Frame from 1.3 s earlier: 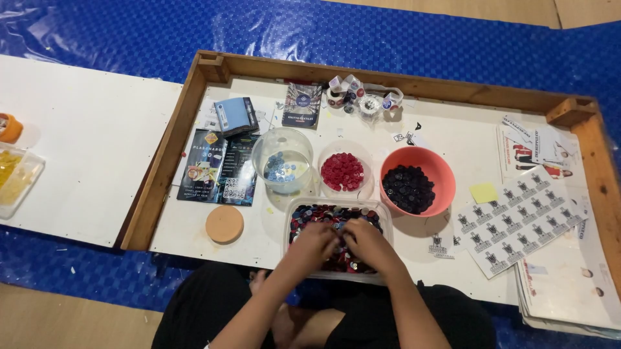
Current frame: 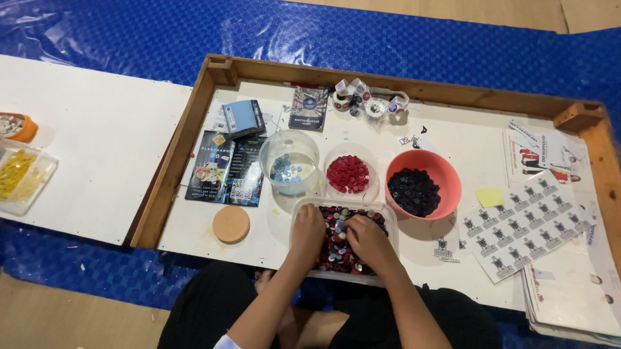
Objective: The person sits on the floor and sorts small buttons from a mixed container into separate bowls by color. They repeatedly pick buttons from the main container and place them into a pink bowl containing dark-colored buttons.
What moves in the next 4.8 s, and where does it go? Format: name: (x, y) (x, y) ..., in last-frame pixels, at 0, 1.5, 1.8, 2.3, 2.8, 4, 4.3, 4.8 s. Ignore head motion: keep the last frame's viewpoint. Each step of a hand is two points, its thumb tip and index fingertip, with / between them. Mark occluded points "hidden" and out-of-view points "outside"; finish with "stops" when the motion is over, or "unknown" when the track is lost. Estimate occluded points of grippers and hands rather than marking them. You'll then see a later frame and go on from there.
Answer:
small dark button: hidden (340, 223) (339, 222) hidden hidden (400, 194) hidden hidden
left hand: (317, 219)/(314, 214) (343, 237)/(345, 218) (338, 230)/(339, 215) (312, 223)/(313, 222) (325, 234)/(320, 223) (304, 217)/(310, 222) (303, 213)/(308, 216) (315, 216)/(317, 214)
right hand: (349, 230)/(343, 228) (342, 222)/(343, 215) (338, 226)/(338, 219) (343, 233)/(338, 228) (337, 236)/(336, 232) (401, 197)/(400, 197) (387, 201)/(387, 202) (371, 206)/(370, 206)

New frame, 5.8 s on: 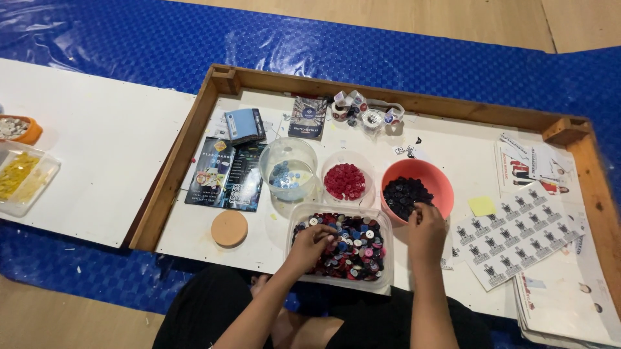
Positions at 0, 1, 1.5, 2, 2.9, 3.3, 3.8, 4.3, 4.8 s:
small dark button: hidden (359, 223) (401, 207) hidden hidden hidden hidden hidden hidden
small red button: hidden hidden hidden hidden (359, 213) (357, 214) (358, 220) (369, 201) hidden
left hand: (333, 238)/(338, 232) (338, 241)/(338, 231) (335, 243)/(328, 225) (332, 234)/(335, 226) (321, 229)/(320, 225) (320, 240)/(323, 231) (333, 257)/(342, 237) (333, 258)/(337, 245) (329, 251)/(331, 241)
right hand: (415, 213)/(416, 207) (357, 225)/(358, 218) (401, 210)/(401, 208) (340, 227)/(339, 224) (359, 219)/(358, 212) (357, 220)/(356, 214) (359, 221)/(357, 215) (368, 209)/(368, 201) (358, 228)/(355, 222)

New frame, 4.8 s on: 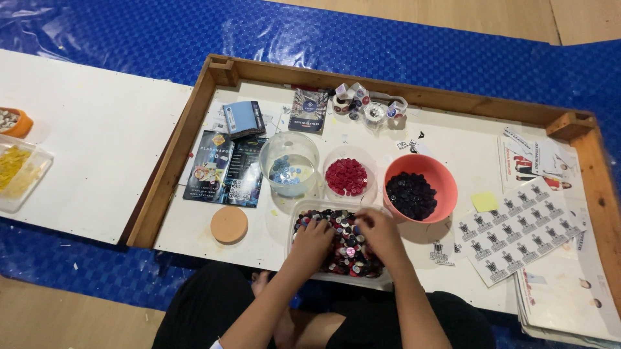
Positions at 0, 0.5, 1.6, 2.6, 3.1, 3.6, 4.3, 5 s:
light blue button: hidden hidden hidden hidden (326, 230) (276, 173) hidden hidden
left hand: (328, 245)/(330, 235) (323, 248)/(325, 234) (330, 238)/(325, 231) (331, 243)/(333, 243) (329, 230)/(329, 227) (278, 182)/(278, 173) (328, 250)/(330, 237) (351, 267)/(352, 258)
right hand: (357, 222)/(355, 216) (362, 240)/(361, 234) (346, 223)/(345, 216) (351, 250)/(356, 245) (343, 244)/(343, 242) (347, 242)/(348, 241) (348, 261)/(345, 229) (364, 254)/(360, 248)

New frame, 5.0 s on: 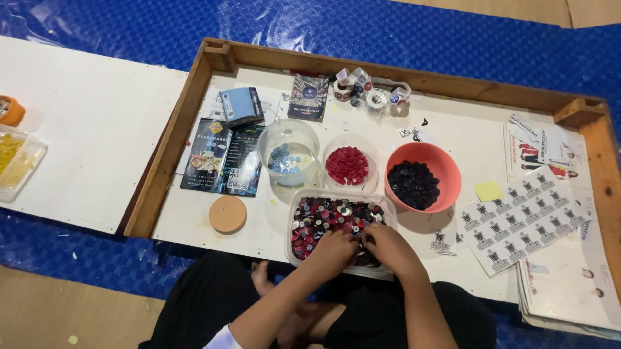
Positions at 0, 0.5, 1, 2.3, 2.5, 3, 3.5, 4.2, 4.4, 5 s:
small dark button: hidden hidden hidden hidden hidden (364, 221) (360, 223) (371, 215) (392, 200) hidden
left hand: (353, 257)/(354, 249) (334, 235)/(335, 232) (296, 184)/(295, 181) (323, 243)/(329, 230) (328, 242)/(329, 228) (332, 240)/(328, 230) (334, 229)/(337, 223) (339, 238)/(337, 228) (344, 231)/(342, 226) (344, 226)/(343, 214)
right hand: (367, 245)/(363, 239) (362, 242)/(362, 235) (348, 241)/(348, 234) (359, 233)/(360, 226) (343, 238)/(346, 229) (363, 224)/(362, 219) (360, 226)/(358, 221) (370, 219)/(372, 214) (396, 209)/(396, 203) (344, 227)/(343, 217)

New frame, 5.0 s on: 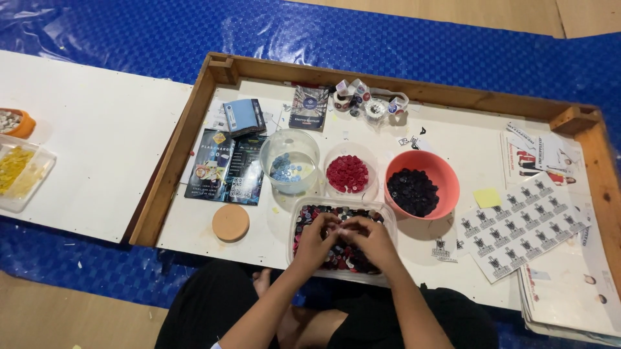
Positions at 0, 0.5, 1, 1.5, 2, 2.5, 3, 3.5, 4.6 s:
small dark button: (339, 227) (425, 195) hidden hidden hidden hidden hidden hidden hidden
left hand: (341, 231)/(340, 220) (333, 239)/(332, 224) (323, 251)/(328, 234) (340, 246)/(332, 245) (340, 246)/(333, 245) (340, 248)/(337, 240) (341, 249)/(343, 237) (350, 240)/(348, 227) (328, 262)/(328, 227)
right hand: (341, 233)/(340, 222) (419, 207)/(423, 196) (360, 245)/(362, 239) (353, 241)/(354, 235) (365, 229)/(359, 226) (358, 233)/(353, 229) (354, 240)/(355, 236) (352, 235)/(348, 231) (351, 260)/(359, 219)

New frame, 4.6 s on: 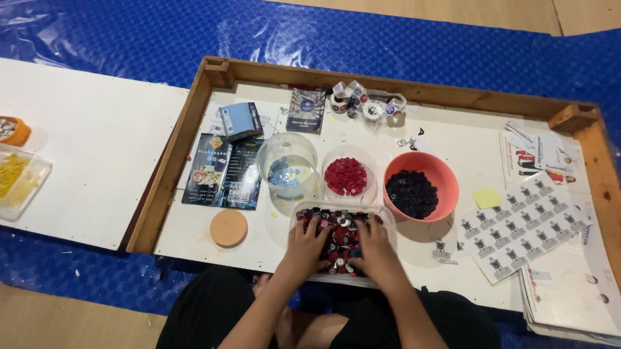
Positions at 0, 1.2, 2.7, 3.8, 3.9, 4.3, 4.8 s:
left hand: (327, 265)/(327, 229) (323, 257)/(324, 246) (327, 239)/(327, 236) (328, 261)/(338, 250) (330, 260)/(334, 251) (334, 246)/(330, 244) (341, 234)/(343, 231)
right hand: (351, 262)/(357, 220) (359, 269)/(355, 238) (343, 245)/(340, 231) (357, 244)/(357, 235) stops

